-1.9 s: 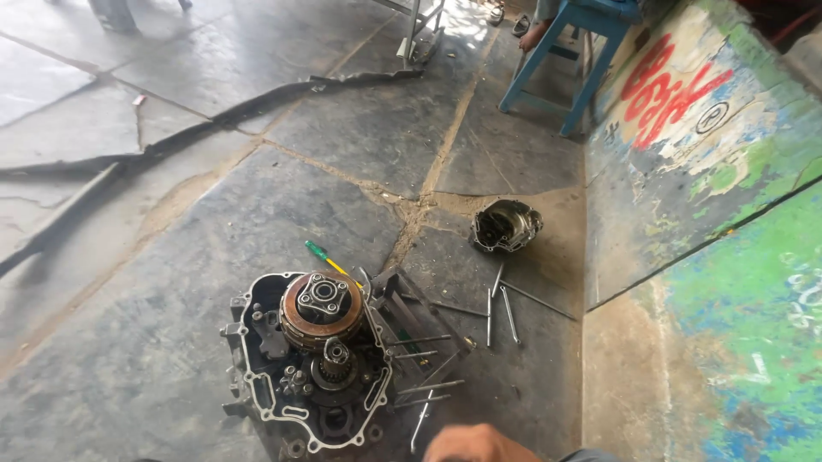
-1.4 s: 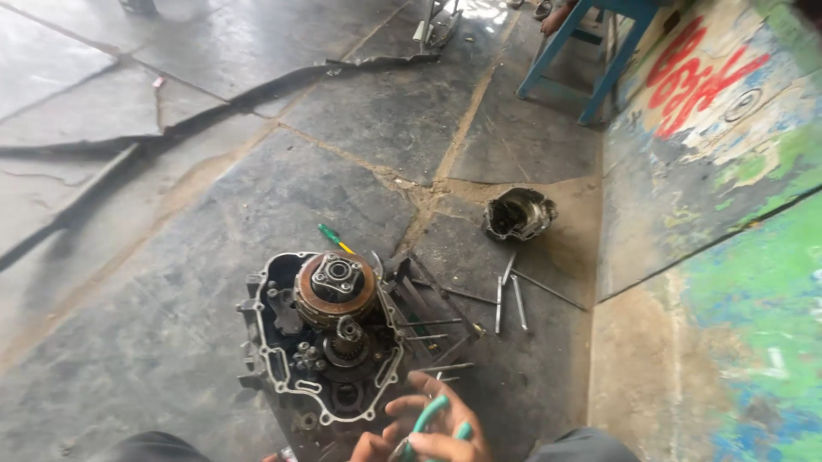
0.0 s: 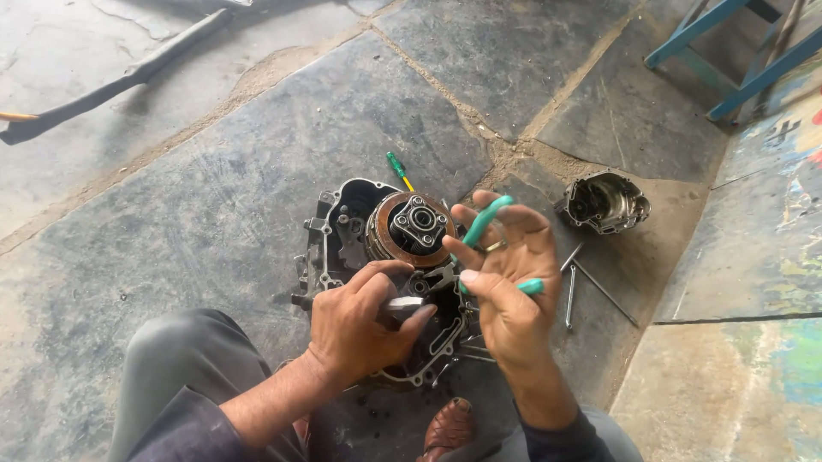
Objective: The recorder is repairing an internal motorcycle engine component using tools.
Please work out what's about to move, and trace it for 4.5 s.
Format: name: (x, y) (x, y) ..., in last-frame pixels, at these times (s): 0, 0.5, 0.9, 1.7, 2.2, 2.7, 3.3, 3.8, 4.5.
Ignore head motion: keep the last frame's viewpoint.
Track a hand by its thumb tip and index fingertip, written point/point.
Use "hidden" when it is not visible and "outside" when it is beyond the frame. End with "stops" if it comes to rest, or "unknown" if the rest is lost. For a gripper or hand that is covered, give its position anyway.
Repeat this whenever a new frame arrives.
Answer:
green-handled pliers: (470, 264) (464, 264) (462, 265) (475, 272) (478, 276) (461, 276) (651, 312) (471, 272) (477, 260)
small metal lever piece: (403, 303) (399, 296) (390, 296) (403, 297) (405, 295) (400, 289) (397, 294) (389, 285) (387, 286)
left hand: (427, 310)/(386, 303) (422, 310)/(390, 297) (408, 310)/(385, 298) (415, 312)/(395, 296) (423, 310)/(410, 294) (414, 304)/(412, 283) (412, 308)/(394, 295) (413, 302)/(409, 274) (411, 304)/(406, 275)
right hand: (471, 276)/(503, 206) (462, 282)/(481, 216) (467, 281)/(489, 212) (489, 263)/(505, 206) (473, 279)/(492, 231) (452, 281)/(451, 263) (650, 368)/(741, 335) (483, 271)/(491, 221) (504, 265)/(499, 222)

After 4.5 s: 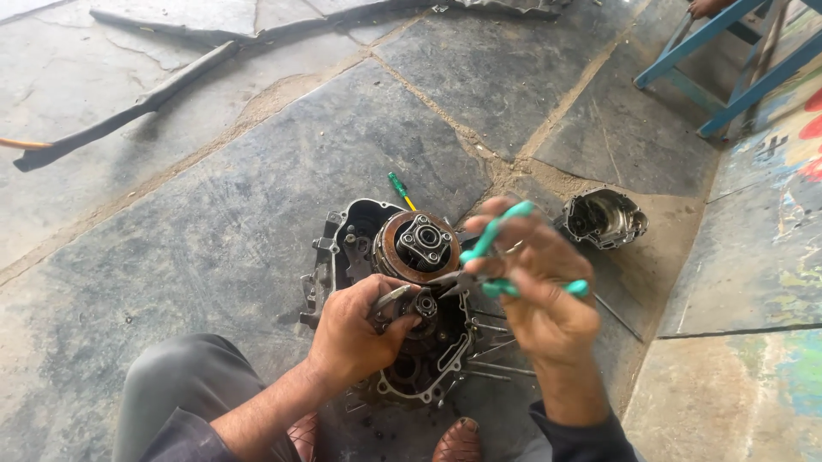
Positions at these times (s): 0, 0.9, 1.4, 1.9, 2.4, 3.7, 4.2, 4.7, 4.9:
green-handled pliers: (483, 272) (460, 283) (470, 279) (466, 287) (443, 292) (462, 289) (565, 250) hidden hidden
small metal lever piece: (393, 302) (393, 301) (392, 301) (393, 301) (389, 301) (388, 300) (393, 293) (417, 289) (415, 286)
left hand: (417, 319)/(412, 291) (412, 320)/(407, 292) (413, 319)/(408, 291) (411, 319)/(409, 290) (411, 318)/(403, 292) (412, 321)/(406, 291) (411, 314)/(398, 283) (430, 318)/(403, 296) (434, 311)/(403, 293)
right hand: (510, 277)/(504, 235) (467, 281)/(471, 236) (495, 265)/(497, 218) (478, 275)/(501, 230) (462, 302)/(446, 287) (472, 275)/(478, 244) (593, 241)/(586, 233) (576, 240)/(572, 226) (531, 278)/(530, 269)

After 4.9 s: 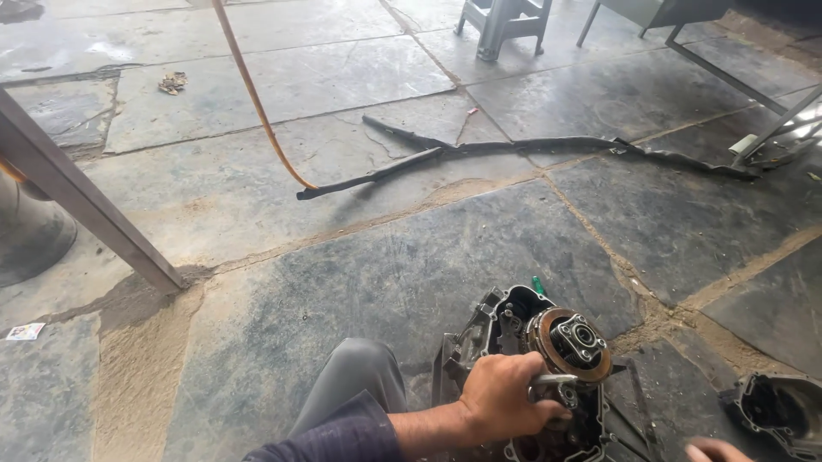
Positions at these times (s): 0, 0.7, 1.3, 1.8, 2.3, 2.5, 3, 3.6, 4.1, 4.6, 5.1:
small metal lever piece: (552, 382) (543, 379) (539, 380) (537, 379) stops
left hand: (566, 415)/(538, 385) (551, 400)/(533, 383) (548, 399)/(534, 381) (550, 402)/(533, 380) stops
right hand: (684, 441)/(685, 429) (552, 405)/(559, 393) (551, 406)/(569, 391) (556, 402)/(570, 388) (567, 404)/(570, 393) stops

